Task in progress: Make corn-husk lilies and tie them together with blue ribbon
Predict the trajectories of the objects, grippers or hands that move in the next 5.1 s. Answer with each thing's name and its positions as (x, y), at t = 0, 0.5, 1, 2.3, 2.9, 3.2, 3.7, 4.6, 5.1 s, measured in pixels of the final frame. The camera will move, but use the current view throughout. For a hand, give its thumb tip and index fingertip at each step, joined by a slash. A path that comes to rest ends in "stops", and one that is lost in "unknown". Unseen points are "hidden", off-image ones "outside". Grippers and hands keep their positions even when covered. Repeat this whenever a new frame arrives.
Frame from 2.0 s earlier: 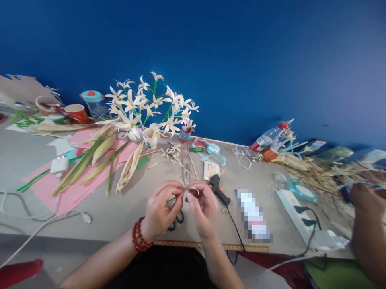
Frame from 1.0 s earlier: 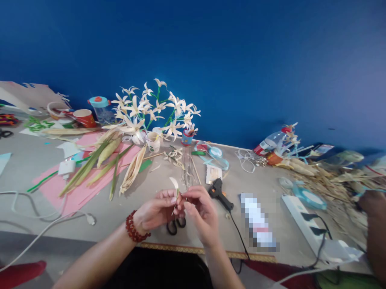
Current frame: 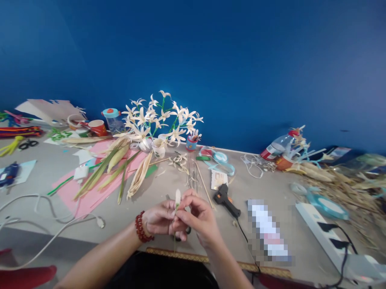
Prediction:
partly made corn-husk lily on a stem: (177, 206) (184, 200) (182, 195) (186, 181) stops
black hot glue gun: (226, 199) (226, 199) (226, 199) (225, 196) (238, 189) (203, 197) (199, 197) stops
left hand: (177, 215)/(179, 220) (181, 204)/(183, 205) (178, 200)/(180, 204) (182, 187)/(183, 192) stops
right hand: (179, 211)/(180, 210) (185, 202)/(187, 204) (184, 200)/(184, 201) (230, 206)/(228, 200) (234, 196)/(228, 192) (199, 205)/(196, 205) (196, 204)/(194, 205) stops

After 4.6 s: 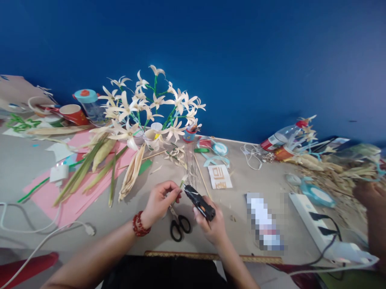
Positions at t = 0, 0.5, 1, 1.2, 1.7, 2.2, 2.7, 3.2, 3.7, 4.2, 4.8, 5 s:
partly made corn-husk lily on a stem: (182, 183) (182, 183) (182, 183) (182, 183) (182, 183) (172, 174) (170, 172) (174, 177) (180, 183) stops
black hot glue gun: (200, 203) (199, 203) (199, 203) (199, 204) (199, 203) (224, 194) (226, 199) stops
left hand: (180, 188)/(180, 195) (180, 188)/(179, 195) (180, 188)/(179, 195) (180, 188)/(180, 195) (179, 188)/(178, 195) (171, 180)/(171, 185) (169, 179)/(170, 183) (172, 182)/(173, 190) (178, 189)/(177, 196) stops
right hand: (197, 208)/(195, 210) (196, 208)/(196, 211) (197, 208)/(196, 212) (196, 209)/(195, 211) (196, 208)/(197, 208) (226, 203)/(225, 193) (204, 183)/(202, 182) (194, 189)/(195, 190) (196, 193)/(194, 192) (194, 195)/(191, 193) stops

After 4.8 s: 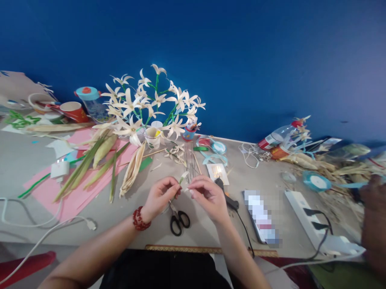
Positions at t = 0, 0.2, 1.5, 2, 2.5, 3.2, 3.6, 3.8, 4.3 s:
partly made corn-husk lily on a stem: (182, 180) (182, 180) (182, 182) (183, 181) (184, 184) (184, 187) (185, 190) (186, 187) (183, 182)
cream corn-husk petal: (186, 189) (186, 188) (188, 185) (190, 184) (186, 189) (189, 193) (190, 199) (189, 195) hidden
left hand: (179, 184)/(178, 191) (180, 185)/(178, 192) (180, 186)/(179, 192) (179, 186)/(178, 191) (181, 189)/(178, 195) (181, 194)/(182, 197) (181, 197)/(186, 197) (181, 193)/(183, 196) (181, 186)/(180, 191)
right hand: (192, 190)/(189, 189) (192, 190)/(190, 189) (190, 184)/(186, 186) (192, 186)/(191, 184) (187, 186)/(187, 189) (192, 189)/(191, 188) (195, 197)/(194, 198) (192, 194)/(191, 193) (187, 183)/(187, 184)

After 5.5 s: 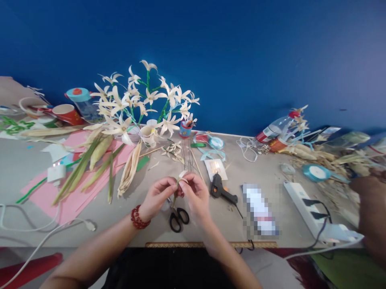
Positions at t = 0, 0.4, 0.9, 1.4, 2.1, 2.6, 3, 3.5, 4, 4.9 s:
partly made corn-husk lily on a stem: (179, 180) (179, 181) (182, 189) (182, 187) (167, 167) (173, 172) (175, 172) (176, 175) (177, 175) (177, 178)
black hot glue gun: (221, 189) (221, 189) (221, 189) (221, 189) (221, 189) (222, 191) (222, 186) (236, 178) (226, 187) (193, 197)
left hand: (176, 186)/(176, 191) (177, 187)/(177, 193) (179, 195)/(181, 200) (178, 194)/(182, 196) (166, 172)/(167, 178) (171, 178)/(171, 183) (173, 179)/(173, 185) (175, 180)/(175, 187) (175, 180)/(174, 186) (175, 184)/(175, 189)
right hand: (181, 182)/(182, 184) (181, 183)/(182, 186) (183, 192)/(184, 194) (187, 190)/(185, 189) (210, 189)/(219, 198) (227, 199)/(226, 183) (225, 194)/(222, 186) (239, 179)/(230, 178) (220, 194)/(215, 195) (191, 203)/(192, 202)

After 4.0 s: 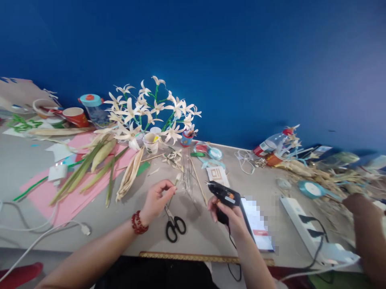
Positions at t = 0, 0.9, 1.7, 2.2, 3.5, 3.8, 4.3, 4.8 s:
partly made corn-husk lily on a stem: (177, 181) (177, 185) (177, 185) (178, 185) (174, 179) (165, 172) (151, 176) (153, 179)
black hot glue gun: (224, 196) (191, 203) (191, 203) (192, 205) (209, 196) (215, 191) (214, 188) (213, 185)
left hand: (174, 187)/(174, 193) (174, 190)/(175, 196) (174, 190)/(174, 196) (174, 190)/(175, 196) (171, 187)/(171, 192) (163, 179)/(163, 185) (150, 183)/(150, 187) (150, 188)/(150, 193)
right hand: (218, 203)/(213, 204) (189, 211)/(190, 210) (189, 210)/(191, 213) (189, 210)/(192, 214) (208, 204)/(210, 199) (216, 199)/(220, 193) (204, 185)/(202, 186) (184, 168)/(182, 167)

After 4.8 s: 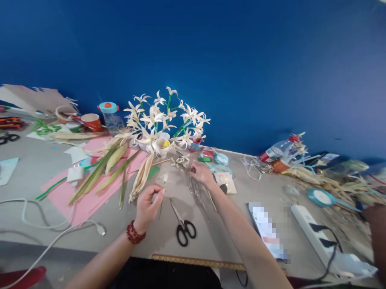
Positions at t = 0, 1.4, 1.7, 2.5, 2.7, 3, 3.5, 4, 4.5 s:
partly made corn-husk lily on a stem: (165, 182) (182, 193) (188, 198) stops
cream corn-husk petal: hidden (202, 195) (195, 198) (194, 192) (194, 192) (194, 193) stops
left hand: (162, 191)/(163, 195) (177, 200)/(177, 206) (184, 204)/(183, 210) (188, 202)/(186, 208) stops
right hand: (191, 173)/(190, 172) (210, 198)/(201, 194) (203, 197)/(197, 200) (202, 194)/(198, 195) (202, 195)/(198, 196) (202, 195)/(198, 197) (199, 194)/(195, 196) stops

